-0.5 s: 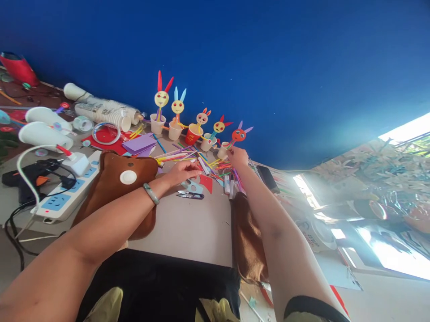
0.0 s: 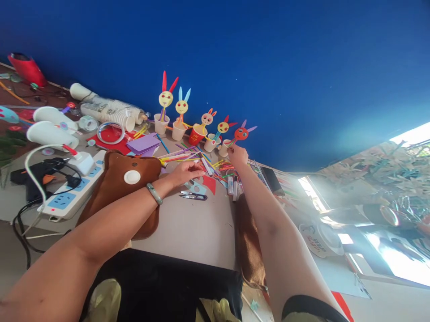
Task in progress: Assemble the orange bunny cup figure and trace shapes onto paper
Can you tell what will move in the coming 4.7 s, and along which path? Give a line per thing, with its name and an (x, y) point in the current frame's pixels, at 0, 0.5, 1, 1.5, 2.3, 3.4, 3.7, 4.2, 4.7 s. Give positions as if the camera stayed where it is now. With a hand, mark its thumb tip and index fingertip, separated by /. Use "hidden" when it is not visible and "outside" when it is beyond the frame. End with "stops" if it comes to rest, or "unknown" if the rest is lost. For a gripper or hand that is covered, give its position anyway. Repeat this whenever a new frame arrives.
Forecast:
orange bunny cup figure: (232, 144) (233, 145) (231, 144) (233, 144) (233, 145) (249, 144) (231, 155) (213, 157) (215, 165)
left hand: (208, 173)/(203, 172) (207, 173)/(202, 172) (207, 173)/(203, 172) (207, 173)/(203, 173) (208, 174)/(202, 172) (206, 173)/(203, 171) (208, 177)/(204, 158) (210, 182)/(208, 176) (211, 188)/(210, 177)
right hand: (229, 149)/(228, 149) (231, 151)/(231, 148) (230, 150)/(228, 150) (233, 151)/(230, 149) (234, 151)/(232, 150) (244, 154)/(242, 155) (232, 171)/(227, 172) (219, 175)/(224, 170) (214, 165)/(213, 164)

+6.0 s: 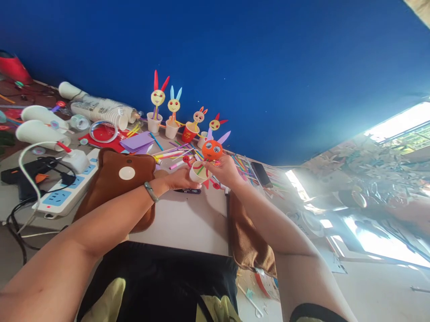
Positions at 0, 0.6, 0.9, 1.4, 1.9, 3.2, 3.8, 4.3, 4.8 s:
orange bunny cup figure: (204, 163) (204, 163) (204, 161) (201, 152) (203, 159) (199, 152) (202, 155) (234, 144) (228, 141)
left hand: (201, 186)/(204, 178) (201, 188)/(203, 180) (200, 186)/(202, 177) (202, 178)/(200, 171) (203, 184)/(201, 176) (203, 179)/(200, 169) (201, 180)/(199, 168) (195, 174)/(196, 165) (193, 173)/(196, 168)
right hand: (203, 161)/(203, 161) (203, 163)/(201, 163) (202, 161)/(202, 162) (207, 158)/(207, 157) (202, 160)/(202, 161) (211, 153)/(209, 154) (202, 173)/(201, 174) (230, 152)/(229, 155) (225, 146)/(224, 149)

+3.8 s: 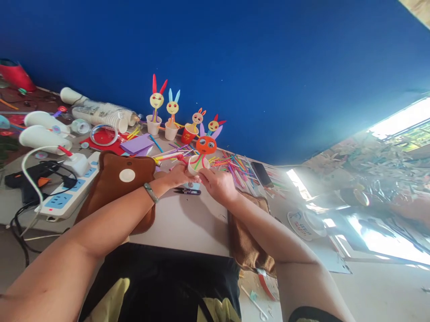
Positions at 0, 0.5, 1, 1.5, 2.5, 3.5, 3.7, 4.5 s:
orange bunny cup figure: (202, 156) (233, 145) (227, 142) (224, 141) stops
left hand: (201, 180)/(198, 169) (195, 175)/(196, 166) stops
right hand: (201, 173)/(200, 174) (229, 153)/(229, 156) (224, 147)/(223, 150) (220, 147)/(219, 149) (223, 149)/(221, 151) stops

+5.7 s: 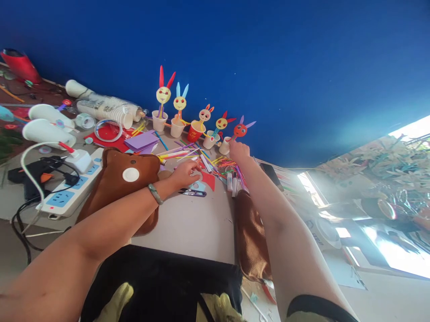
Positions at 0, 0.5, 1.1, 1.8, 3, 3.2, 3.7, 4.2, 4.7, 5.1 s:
orange bunny cup figure: (232, 139) (231, 138) (232, 139) (235, 141) (248, 141) (248, 142) (222, 161) (222, 163) stops
left hand: (198, 176)/(201, 172) (198, 176)/(201, 173) (198, 176)/(201, 173) (198, 176)/(201, 173) (199, 176)/(201, 172) (204, 173)/(203, 170) (210, 168)/(211, 158) (210, 171)/(214, 155) (213, 173)/(220, 158) (212, 174)/(218, 158)
right hand: (232, 150)/(229, 145) (229, 147)/(227, 146) (230, 148)/(228, 147) (231, 149)/(231, 148) (243, 148)/(242, 148) (246, 147)/(245, 151) (231, 164)/(231, 170) (230, 166)/(229, 171) stops

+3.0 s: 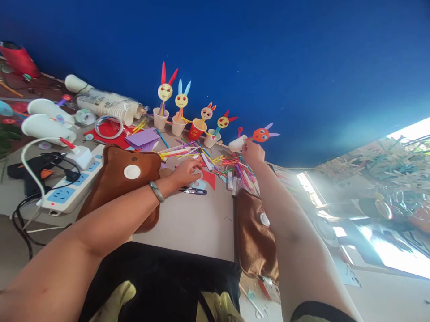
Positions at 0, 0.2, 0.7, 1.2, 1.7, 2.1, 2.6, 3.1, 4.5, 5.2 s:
orange bunny cup figure: (249, 140) (249, 141) (224, 160) (223, 162) (223, 164) (225, 165) (228, 153) (230, 146) (242, 141) (235, 137)
left hand: (200, 174)/(202, 170) (205, 171)/(204, 168) (211, 166)/(212, 156) (212, 169)/(216, 154) (215, 171)/(221, 157) (214, 172)/(219, 157) (206, 169)/(212, 162) (198, 166)/(207, 155) (204, 159)/(203, 154) (203, 166)/(203, 164)
right hand: (244, 146)/(242, 147) (247, 146)/(246, 150) (232, 163)/(232, 168) (232, 164)/(231, 170) (233, 166)/(232, 172) (234, 165)/(231, 172) (223, 170)/(221, 172) (227, 155)/(229, 161) (238, 151)/(236, 153) (229, 143)/(230, 143)

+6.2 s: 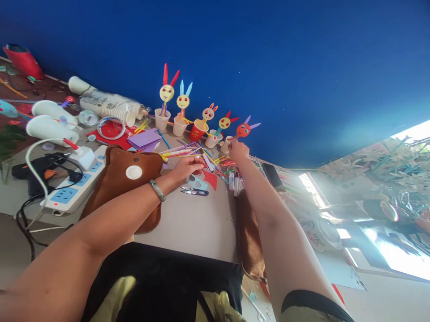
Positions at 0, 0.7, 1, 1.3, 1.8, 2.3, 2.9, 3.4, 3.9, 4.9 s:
black thread snips: (197, 192) (197, 192) (197, 192) (197, 192) (197, 192) (197, 192) (197, 192) (197, 195) (194, 210) (193, 212)
light blue paper piece: (200, 184) (200, 184) (200, 184) (200, 184) (200, 184) (200, 184) (200, 184) (200, 184) (201, 187) (217, 183)
left hand: (205, 166)/(204, 165) (205, 166)/(204, 165) (205, 166)/(204, 165) (205, 166)/(204, 165) (204, 169)/(203, 168) (201, 166)/(199, 168) (196, 164)/(194, 167) (198, 171)/(196, 173) (197, 184)/(196, 179) (209, 185)/(204, 180)
right hand: (231, 145)/(230, 146) (232, 145)/(229, 145) (230, 145)/(229, 142) (233, 148)/(234, 142) (205, 202)/(206, 198) (201, 189)/(204, 194) (206, 187)/(204, 182) (198, 196)/(199, 193) (196, 210)/(196, 210) (213, 185)/(212, 183)

